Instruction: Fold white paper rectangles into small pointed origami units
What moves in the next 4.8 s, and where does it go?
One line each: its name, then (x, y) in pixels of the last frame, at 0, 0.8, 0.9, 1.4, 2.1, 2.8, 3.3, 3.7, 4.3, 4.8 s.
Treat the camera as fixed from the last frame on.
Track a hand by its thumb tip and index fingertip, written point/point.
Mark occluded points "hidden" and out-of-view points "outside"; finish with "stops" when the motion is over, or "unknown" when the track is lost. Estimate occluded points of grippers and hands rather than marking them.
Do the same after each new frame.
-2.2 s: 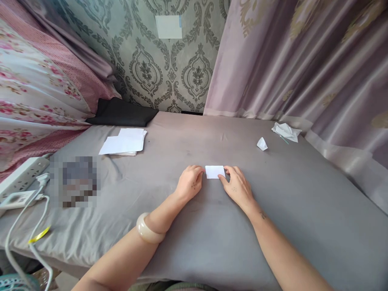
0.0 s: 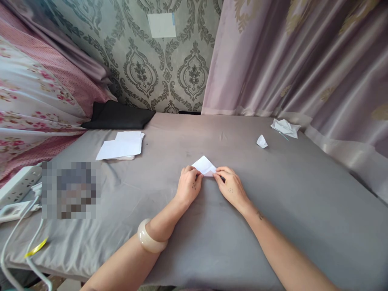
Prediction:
left hand: (201, 175)/(202, 177) (201, 173)/(200, 177) (201, 173)/(200, 177) (201, 174)/(200, 177) (201, 174)/(199, 177) (201, 174)/(200, 177) (199, 174)/(191, 166) (196, 167)/(195, 168) (200, 189)/(206, 183) (197, 183)/(205, 181)
right hand: (215, 174)/(212, 176) (216, 172)/(216, 175) (216, 172)/(216, 175) (215, 172)/(215, 174) (215, 172)/(216, 175) (220, 173)/(215, 171) (205, 182)/(201, 174) (203, 184)/(201, 174) (215, 180)/(204, 174) (218, 183)/(206, 180)

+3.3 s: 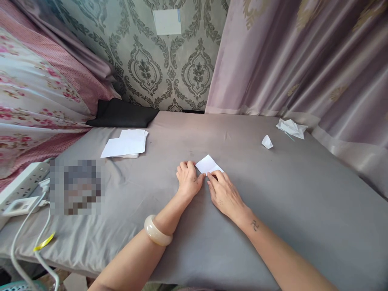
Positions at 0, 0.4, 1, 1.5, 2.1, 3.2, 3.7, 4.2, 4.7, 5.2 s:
left hand: (203, 174)/(195, 165) (199, 166)/(199, 167) (204, 188)/(210, 183) (201, 183)/(209, 181) (206, 176)/(206, 179) (205, 173)/(205, 173) (204, 172)/(204, 167) (203, 172)/(204, 166) (203, 171)/(204, 165) (211, 180)/(211, 172)
right hand: (210, 182)/(205, 174) (207, 184)/(205, 174) (219, 180)/(208, 174) (222, 184)/(210, 179) (225, 184)/(211, 181) (229, 185)/(210, 182) (227, 184)/(210, 182) (224, 183)/(209, 184) (223, 182)/(211, 186) (222, 182)/(211, 182)

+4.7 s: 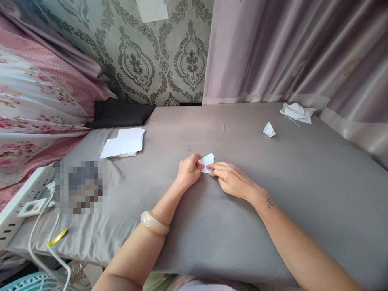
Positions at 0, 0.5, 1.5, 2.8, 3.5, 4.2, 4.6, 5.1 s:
left hand: (201, 166)/(202, 159) (208, 174)/(209, 166) (199, 180)/(195, 168) (209, 174)/(209, 173) (204, 169)/(202, 160) (200, 166)/(201, 162) (203, 164)/(203, 162) (202, 163)/(203, 164)
right hand: (221, 175)/(210, 179) (220, 175)/(209, 176) (221, 177)/(209, 177) (216, 171)/(208, 172) (212, 167)/(209, 157) (212, 165)/(211, 159) (212, 163)/(208, 161) (211, 162)/(209, 164)

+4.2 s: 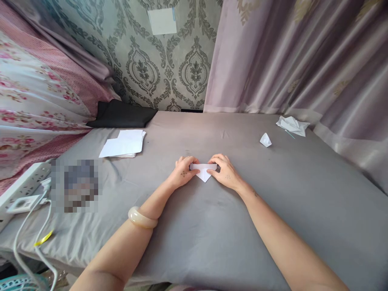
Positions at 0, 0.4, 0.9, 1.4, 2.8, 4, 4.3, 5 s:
left hand: (197, 170)/(199, 167) (200, 169)/(200, 167) (199, 168)/(200, 169) (195, 168)/(194, 169) (192, 182)/(197, 182) (194, 171)/(192, 168) (194, 171)/(195, 166) (203, 169)/(201, 170)
right hand: (209, 170)/(208, 165) (209, 168)/(206, 167) (208, 168)/(206, 170) (209, 168)/(208, 170) (215, 176)/(206, 175) (215, 169)/(217, 173) (215, 170)/(210, 159) (218, 169)/(215, 167)

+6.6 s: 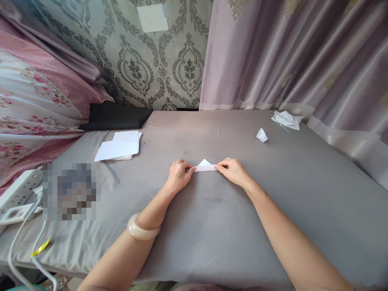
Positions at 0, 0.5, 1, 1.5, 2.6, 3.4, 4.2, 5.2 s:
left hand: (194, 168)/(193, 171) (194, 168)/(191, 173) (194, 168)/(191, 172) (193, 167)/(190, 172) (193, 168)/(191, 167) (197, 177)/(199, 178) (190, 177)/(195, 181) (193, 162)/(194, 157)
right hand: (216, 165)/(215, 170) (215, 167)/(218, 171) (215, 167)/(224, 172) (216, 167)/(225, 172) (217, 167)/(222, 171) (202, 180)/(198, 171) (213, 174)/(213, 173) (207, 168)/(209, 167)

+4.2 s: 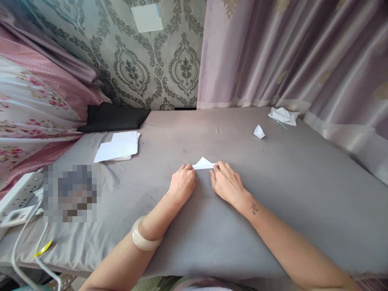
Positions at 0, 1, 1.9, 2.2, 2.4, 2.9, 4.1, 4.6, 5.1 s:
small folded white paper: (204, 164) (203, 157) (204, 164) (203, 164) (206, 167) (205, 170) (203, 170) (203, 173) (203, 179)
left hand: (189, 176)/(194, 179) (191, 161)/(192, 156) (198, 160)/(201, 159) (201, 162)/(204, 160) (204, 165)/(206, 163) (201, 162)/(204, 161) (201, 161)/(204, 158) (201, 162)/(204, 159) (198, 164)/(203, 160)
right hand: (212, 171)/(212, 171) (205, 166)/(207, 164) (208, 164)/(204, 167) (207, 165)/(206, 165) (208, 165)/(206, 165) (208, 166)/(202, 164) (203, 164)/(199, 163) (204, 163)/(200, 163) (202, 164)/(200, 168)

